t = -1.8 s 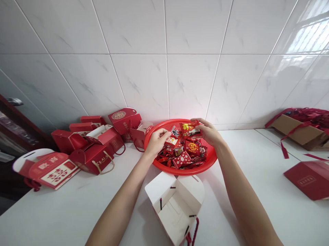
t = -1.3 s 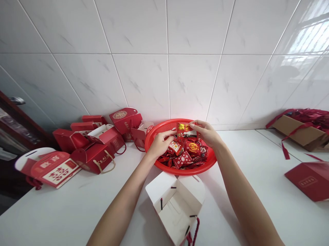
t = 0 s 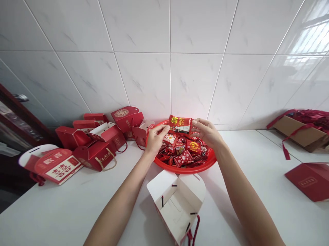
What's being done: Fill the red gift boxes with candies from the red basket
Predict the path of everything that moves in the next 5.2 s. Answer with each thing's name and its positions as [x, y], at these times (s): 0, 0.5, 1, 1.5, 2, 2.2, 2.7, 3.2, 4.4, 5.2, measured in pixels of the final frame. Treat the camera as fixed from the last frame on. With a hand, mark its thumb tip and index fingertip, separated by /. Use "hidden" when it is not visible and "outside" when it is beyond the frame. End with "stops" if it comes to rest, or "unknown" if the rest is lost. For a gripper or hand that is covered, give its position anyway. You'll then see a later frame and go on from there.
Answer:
red snack packet with yellow characters and couple picture: [180, 124] [182, 124] [186, 131] [184, 132] [185, 133] [186, 132] [195, 134] [198, 147] [191, 148] [189, 146]
red and white snack packet with black character: hidden hidden [170, 136] [171, 137] [171, 138] [170, 138] [177, 133] [177, 133] [180, 133] [174, 130]
left hand: [171, 126]/[171, 128] [172, 125]/[173, 128] [181, 131]/[177, 139] [182, 133]/[174, 142] [186, 138]/[179, 142] [184, 135]/[180, 139] [177, 136]/[173, 138] [178, 135]/[177, 127] [182, 135]/[177, 140] [173, 128]/[165, 137]
right hand: [190, 123]/[193, 126] [186, 132]/[187, 129] [187, 128]/[188, 129] [184, 131]/[186, 131] [183, 133]/[184, 131] [185, 130]/[185, 127] [194, 133]/[194, 130] [191, 145]/[189, 142] [182, 139]/[185, 141] [189, 158]/[182, 145]

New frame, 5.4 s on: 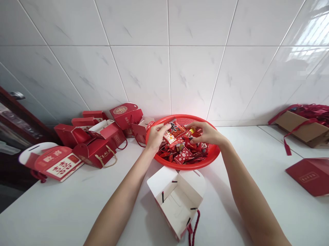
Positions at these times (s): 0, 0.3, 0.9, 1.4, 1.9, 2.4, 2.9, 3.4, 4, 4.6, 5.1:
red snack packet with yellow characters and couple picture: [193, 133] [194, 126] [189, 127] [187, 127] [187, 127] [200, 122] [203, 120] [201, 121] [185, 132] [168, 119] [170, 120]
red and white snack packet with black character: [174, 127] [177, 134] [178, 138] [179, 138] [178, 137] [175, 130] [168, 126] [177, 141] [172, 138] [162, 130] [164, 131]
left hand: [172, 124]/[168, 133] [176, 130]/[174, 129] [176, 134]/[182, 131] [181, 129]/[182, 130] [180, 128]/[181, 129] [173, 126]/[173, 121] [168, 122]/[168, 122] [182, 134]/[178, 137] [179, 128]/[178, 131] [162, 119]/[161, 121] [162, 119]/[162, 121]
right hand: [190, 142]/[185, 131] [189, 134]/[188, 116] [184, 135]/[182, 118] [184, 134]/[182, 117] [186, 132]/[183, 126] [196, 124]/[195, 120] [200, 118]/[200, 115] [198, 119]/[198, 116] [179, 132]/[181, 129] [185, 118]/[186, 117] [183, 135]/[182, 133]

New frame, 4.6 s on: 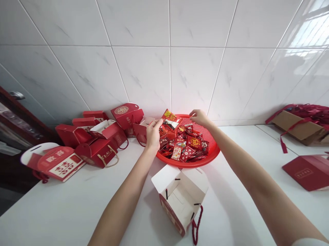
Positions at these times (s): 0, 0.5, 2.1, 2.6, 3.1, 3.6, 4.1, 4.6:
red snack packet with yellow characters and couple picture: [171, 119] [173, 120] [175, 122] [172, 121] [173, 120] [173, 121] [174, 121] [177, 122]
small orange-red candy packet: hidden hidden hidden hidden hidden hidden [191, 108] [181, 124]
left hand: [165, 119]/[164, 121] [165, 119]/[165, 121] [168, 120]/[166, 122] [165, 120]/[164, 122] [165, 120]/[164, 122] [165, 120]/[163, 122] [167, 120]/[166, 121] [172, 121]/[170, 122]
right hand: [186, 118]/[188, 117] [184, 134]/[183, 133] [183, 147]/[182, 144] [180, 135]/[180, 134] unknown

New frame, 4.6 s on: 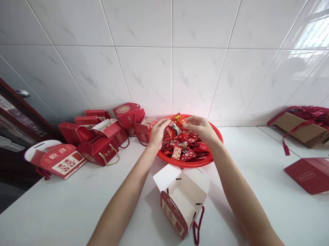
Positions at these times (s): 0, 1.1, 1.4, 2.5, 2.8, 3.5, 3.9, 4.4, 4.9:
small orange-red candy packet: [182, 124] [180, 126] [177, 122] [178, 123] [178, 123] [180, 129] [180, 128] [180, 130] [181, 132]
dark red snack packet with nut picture: hidden hidden hidden [190, 136] [191, 129] [192, 123] [191, 124] [188, 126] [189, 126]
left hand: [172, 121]/[171, 121] [175, 122]/[173, 118] [170, 120]/[168, 117] [171, 120]/[168, 117] [171, 120]/[168, 117] [176, 124]/[174, 121] [177, 125]/[175, 121] [176, 124]/[175, 121] [178, 126]/[179, 123]
right hand: [182, 126]/[184, 123] [185, 119]/[183, 121] [187, 137]/[184, 138] [188, 135]/[183, 132] [190, 130]/[189, 124] [196, 124]/[194, 118] [196, 126]/[194, 118] [187, 134]/[184, 125] [185, 137]/[186, 127]

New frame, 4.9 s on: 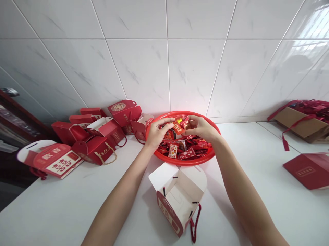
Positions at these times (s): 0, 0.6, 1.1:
left hand: [174, 123]/[176, 120] [175, 124]/[178, 123] [180, 127]/[176, 128]
right hand: [181, 134]/[183, 124] [179, 127]/[184, 126] [178, 130]/[186, 127]

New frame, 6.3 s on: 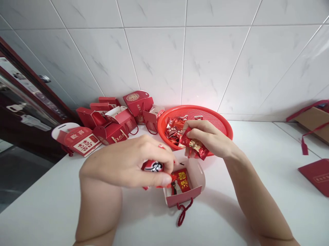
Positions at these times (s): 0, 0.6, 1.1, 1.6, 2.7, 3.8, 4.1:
red and white snack packet with black character: hidden [157, 144] [154, 148] [164, 141] [175, 143] [172, 177] [171, 183]
small orange-red candy packet: hidden [168, 154] [166, 158] [178, 144] [174, 189] hidden hidden
dark red snack packet with nut picture: [194, 144] [182, 146] [182, 182] stops
right hand: [186, 135]/[185, 139] [185, 140]/[184, 141] [187, 170]/[185, 179] [179, 153]/[181, 141] [182, 159]/[181, 146] unknown

